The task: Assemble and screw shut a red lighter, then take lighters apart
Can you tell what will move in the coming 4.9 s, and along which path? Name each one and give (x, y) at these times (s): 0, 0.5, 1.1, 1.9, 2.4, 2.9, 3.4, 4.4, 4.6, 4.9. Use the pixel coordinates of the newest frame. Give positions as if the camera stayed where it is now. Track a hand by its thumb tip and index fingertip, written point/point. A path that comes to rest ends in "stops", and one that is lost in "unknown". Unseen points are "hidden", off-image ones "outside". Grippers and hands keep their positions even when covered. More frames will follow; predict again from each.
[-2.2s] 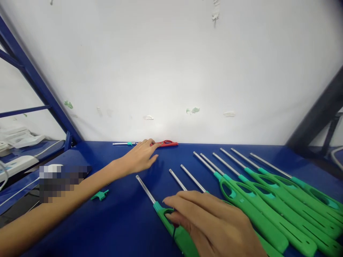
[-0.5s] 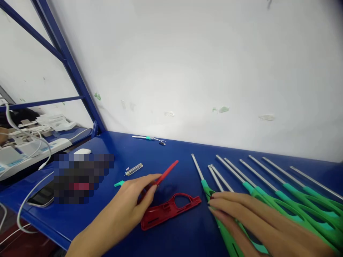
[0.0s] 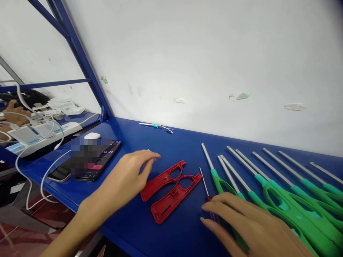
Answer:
red lighter shell half (base): (175, 198) (175, 198) (175, 198) (182, 209) (182, 218) (182, 229) (180, 232) (178, 231) stops
metal lighter nozzle with teal collar and wires: (156, 126) (156, 126) (157, 126) (151, 141) (149, 212) (148, 195) (138, 197) (130, 198) (128, 199) (131, 205)
left hand: (154, 159)/(160, 157) (160, 129)/(161, 122) (157, 131)/(158, 126) (149, 145)/(155, 140) (146, 218)/(156, 209) (150, 199)/(158, 192) (142, 200)/(150, 196) unknown
right hand: (212, 212)/(203, 209) (188, 218)/(179, 216) (181, 221)/(175, 211) (171, 229)/(184, 215) unknown

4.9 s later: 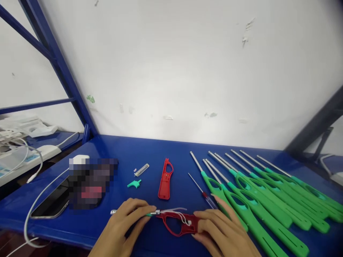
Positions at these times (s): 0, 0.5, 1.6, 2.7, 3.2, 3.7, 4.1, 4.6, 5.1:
metal lighter nozzle with teal collar and wires: (150, 213) (155, 218) (156, 214) hidden hidden hidden (157, 213) stops
left hand: (148, 216)/(157, 209) (147, 217)/(163, 209) (138, 217)/(164, 210) unknown
right hand: (200, 226)/(201, 233) (203, 230)/(202, 235) (205, 231)/(200, 230) (202, 229)/(200, 228) unknown

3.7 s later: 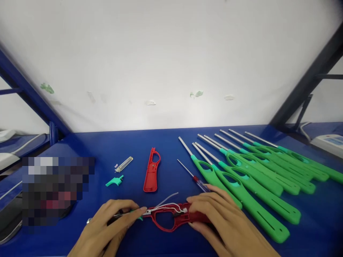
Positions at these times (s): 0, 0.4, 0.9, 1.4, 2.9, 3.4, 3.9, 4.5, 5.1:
metal lighter nozzle with teal collar and wires: hidden (136, 213) (136, 214) (137, 215) (137, 215) (137, 213) (138, 216) (139, 214) (142, 209)
teal plastic trigger: (115, 181) (115, 181) (115, 181) (115, 181) (118, 179) (159, 217) (168, 219) (171, 220) (172, 220)
right hand: (195, 218)/(190, 212) (194, 219)/(186, 212) (194, 223)/(187, 213) (194, 222)/(187, 216) (203, 232)/(185, 221) (196, 222)/(183, 223) (194, 220)/(186, 222) (193, 223)/(185, 223) (200, 226)/(183, 221)

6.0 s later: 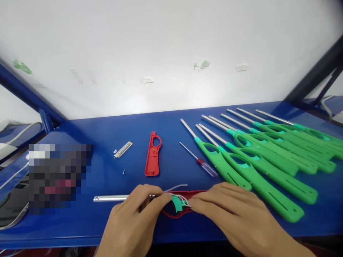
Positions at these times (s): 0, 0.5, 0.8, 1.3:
left hand: (153, 199)/(172, 196) (150, 199)/(172, 195) (156, 203)/(174, 195) (169, 212)/(174, 195)
right hand: (212, 216)/(191, 206) (210, 213)/(191, 206) (212, 211)/(192, 208) (202, 208)/(189, 207)

